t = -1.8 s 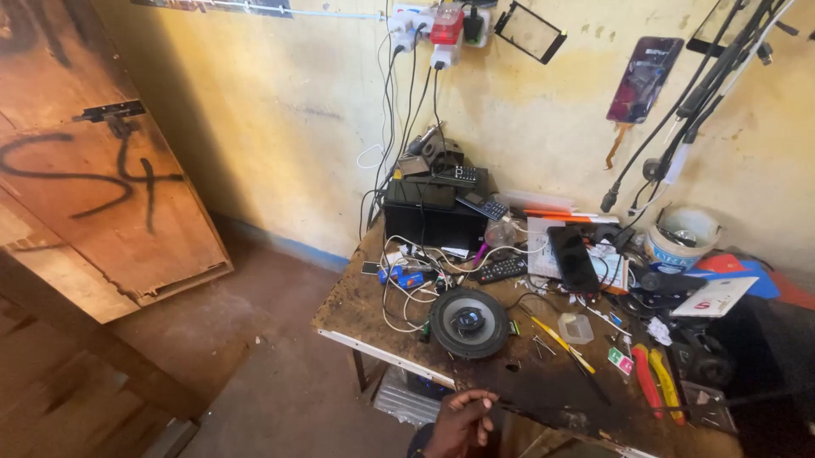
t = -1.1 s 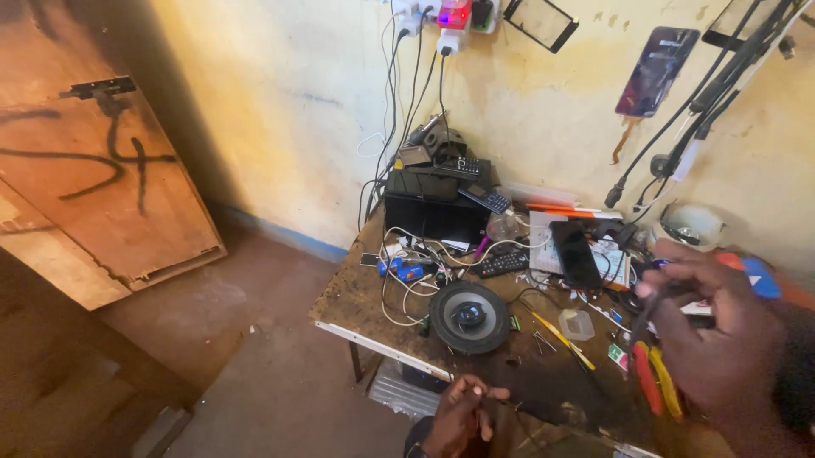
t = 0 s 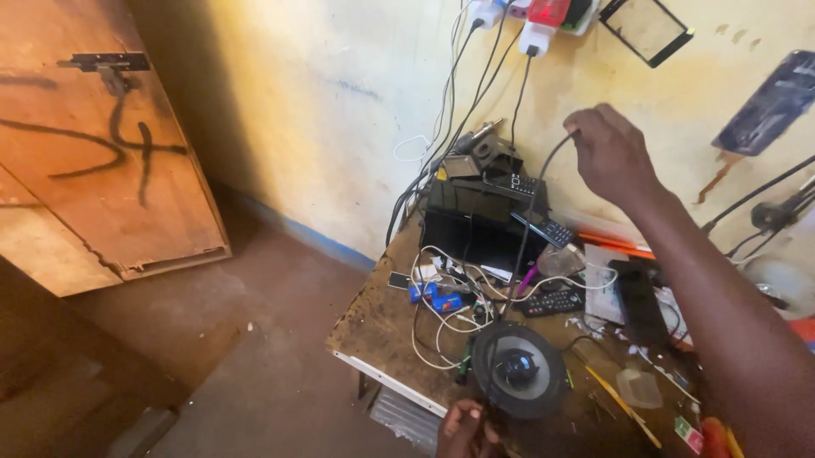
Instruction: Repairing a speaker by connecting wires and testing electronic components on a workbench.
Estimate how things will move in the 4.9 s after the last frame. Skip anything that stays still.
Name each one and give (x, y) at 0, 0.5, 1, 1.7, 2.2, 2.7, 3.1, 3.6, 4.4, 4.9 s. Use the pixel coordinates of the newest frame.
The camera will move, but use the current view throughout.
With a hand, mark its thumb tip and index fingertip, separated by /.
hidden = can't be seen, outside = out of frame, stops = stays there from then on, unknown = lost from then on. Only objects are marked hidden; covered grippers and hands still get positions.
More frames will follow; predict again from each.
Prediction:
thick dark USB cable with stripped wire ends: (522, 248) (510, 235) (512, 235) (503, 235) (501, 254) (458, 261) (456, 254) (479, 258) (473, 246) (556, 228)
thin black charger cable: (517, 114) (517, 114) (513, 132) (510, 131) (523, 168) (510, 213) (487, 217) hidden hidden hidden
left hand: (480, 408)/(483, 409) (481, 410)/(487, 412) (468, 421)/(486, 417) (482, 419)/(485, 421) stops
right hand: (576, 125)/(569, 124) (549, 75)/(551, 53) (538, 55)/(546, 45) (551, 54)/(544, 47) (538, 135)/(545, 128) (530, 198)/(526, 197) (525, 188)/(514, 187) (529, 181)/(521, 173) (545, 117)/(535, 108) (542, 74)/(533, 71)

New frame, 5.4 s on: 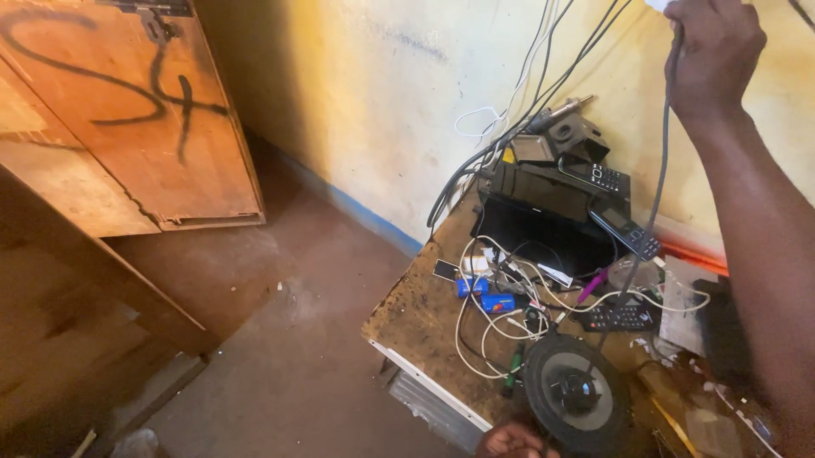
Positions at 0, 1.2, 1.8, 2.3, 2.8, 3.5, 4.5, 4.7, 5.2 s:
thick dark USB cable with stripped wire ends: (653, 219) (607, 217) (590, 221) (576, 226) (560, 219) (549, 219) (554, 223) (555, 224) (576, 237)
left hand: (535, 454)/(537, 443) (540, 454)/(537, 443) (542, 448)/(536, 441) (533, 433)/(527, 429) (532, 432)/(526, 433) (530, 426)/(524, 423) (551, 448)/(544, 457) (548, 447)/(542, 457) (536, 446)/(526, 440)
right hand: (688, 19)/(669, 16) (670, 12)/(683, 32) (657, 147)/(662, 151) outside (539, 457)/(548, 448) outside/(557, 455) outside/(555, 438) (562, 455)/(559, 440) (564, 455)/(559, 448)

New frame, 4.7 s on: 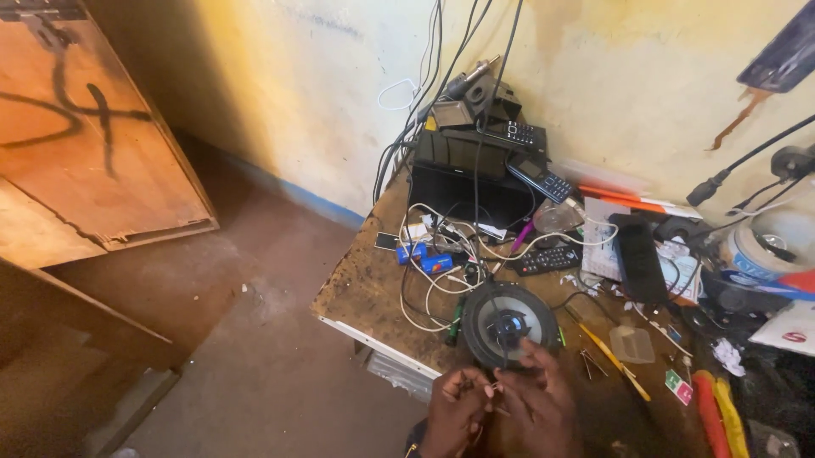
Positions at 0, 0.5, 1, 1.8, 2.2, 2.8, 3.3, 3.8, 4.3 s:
thick dark USB cable with stripped wire ends: (476, 184) (495, 194) (494, 191) (496, 192) (509, 194) (499, 197) (500, 197) (492, 197) (489, 196)
left hand: (492, 384)/(487, 394) (481, 385)/(473, 382) (469, 376)/(468, 381) (478, 372)/(475, 385) (479, 380)/(479, 393) (483, 382)/(483, 390) (485, 382)/(483, 392) (420, 356)/(467, 370) (459, 362)/(464, 357)
right hand: (504, 388)/(499, 376) (501, 387)/(497, 382) (499, 388)/(495, 382) (493, 383)/(490, 378) (489, 378)/(486, 370) (492, 373)/(487, 371) (496, 374)/(492, 369) (552, 360)/(551, 353) (558, 347)/(556, 341)

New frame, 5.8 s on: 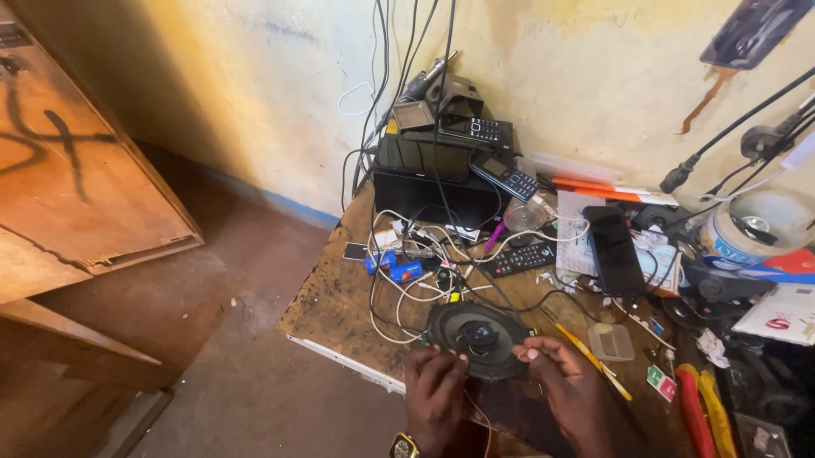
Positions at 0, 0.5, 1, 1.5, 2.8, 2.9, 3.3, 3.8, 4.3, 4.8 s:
round black and grey speaker: (479, 340) (483, 342) (488, 346) (486, 339) (491, 343) (491, 343) (489, 338) (489, 368) stops
thick dark USB cable with stripped wire ends: (446, 204) (446, 203) (450, 207) (457, 210) (466, 213) (466, 213) (459, 212) stops
left hand: (467, 366)/(463, 359) (488, 377)/(452, 352) (482, 380)/(459, 358) (470, 360)/(452, 342) (491, 387)/(470, 376) (491, 386)/(470, 375) (473, 369)/(461, 357) (465, 360)/(457, 355) (469, 355)/(458, 346) (472, 351)/(472, 349)
right hand: (532, 352)/(525, 345) (522, 366)/(515, 353) (523, 364)/(519, 357) (535, 353)/(530, 346) (543, 365)/(545, 355) (544, 366)/(541, 358) (542, 362)/(541, 354) (549, 368)/(551, 355) (548, 357)/(551, 344) (556, 362)/(559, 348)

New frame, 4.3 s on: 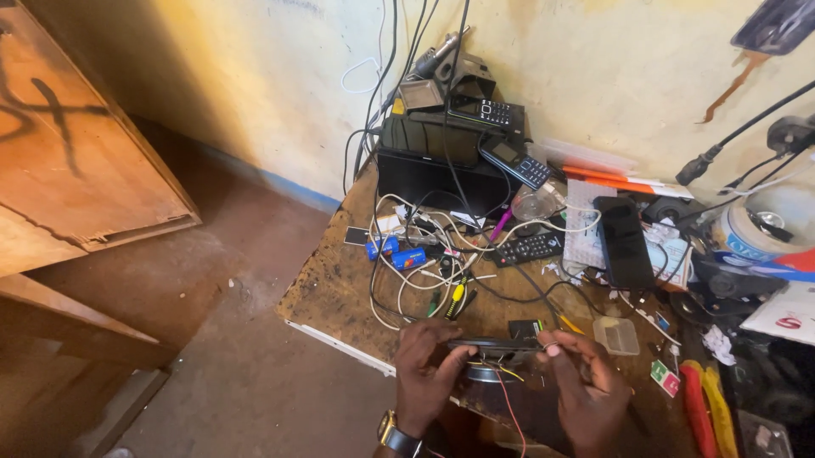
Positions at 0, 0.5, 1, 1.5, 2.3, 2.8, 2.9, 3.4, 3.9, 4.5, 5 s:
round black and grey speaker: (493, 359) (498, 362) (507, 344) stops
thick dark USB cable with stripped wire ends: (463, 200) (464, 202) (468, 198) (462, 202) (480, 200) (489, 201) stops
left hand: (473, 347)/(461, 337) (476, 343)/(476, 341) (466, 325)/(479, 317) (474, 330)/(497, 324) (475, 348)/(497, 324) (487, 355)/(503, 333) (501, 350)/(501, 334) (499, 346)/(496, 338) (489, 349)/(504, 336) (520, 344)/(491, 345) (502, 353)/(493, 347)
right hand: (553, 350)/(557, 337) (561, 356)/(565, 341) (572, 351)/(567, 334) (542, 353)/(539, 343) (531, 352)/(525, 348) (534, 357)/(532, 349) (532, 355)/(531, 347) (534, 352)/(531, 346) (526, 354)/(527, 345) stops

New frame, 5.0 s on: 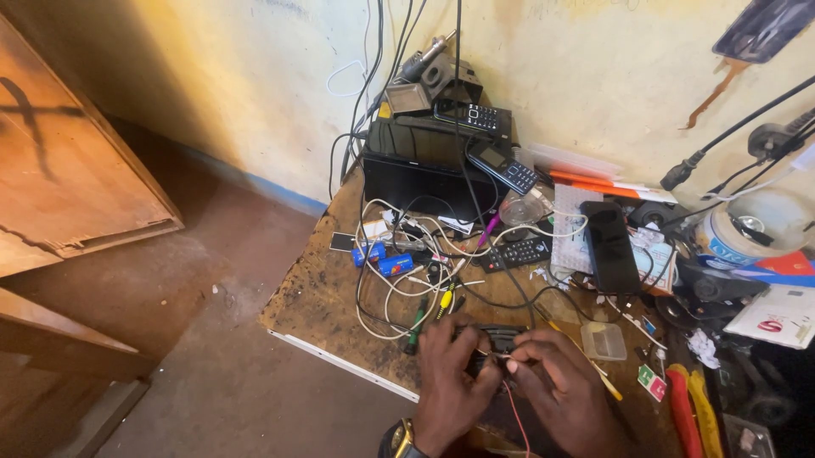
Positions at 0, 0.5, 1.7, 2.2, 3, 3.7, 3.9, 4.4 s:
thick dark USB cable with stripped wire ends: (476, 206) (483, 207) (475, 206) (450, 205) (421, 209) (440, 207) stops
left hand: (489, 361)/(481, 355) (492, 358)/(488, 349) (501, 366)/(497, 356) (499, 362)/(496, 356) (504, 371)/(501, 361) (499, 362)/(497, 355) stops
right hand: (516, 363)/(514, 359) (510, 359)/(508, 351) (530, 363)/(538, 338) (541, 357)/(552, 345) (540, 354)/(525, 345) (538, 351)/(522, 345) (537, 347)/(521, 346) (528, 351)/(521, 353)

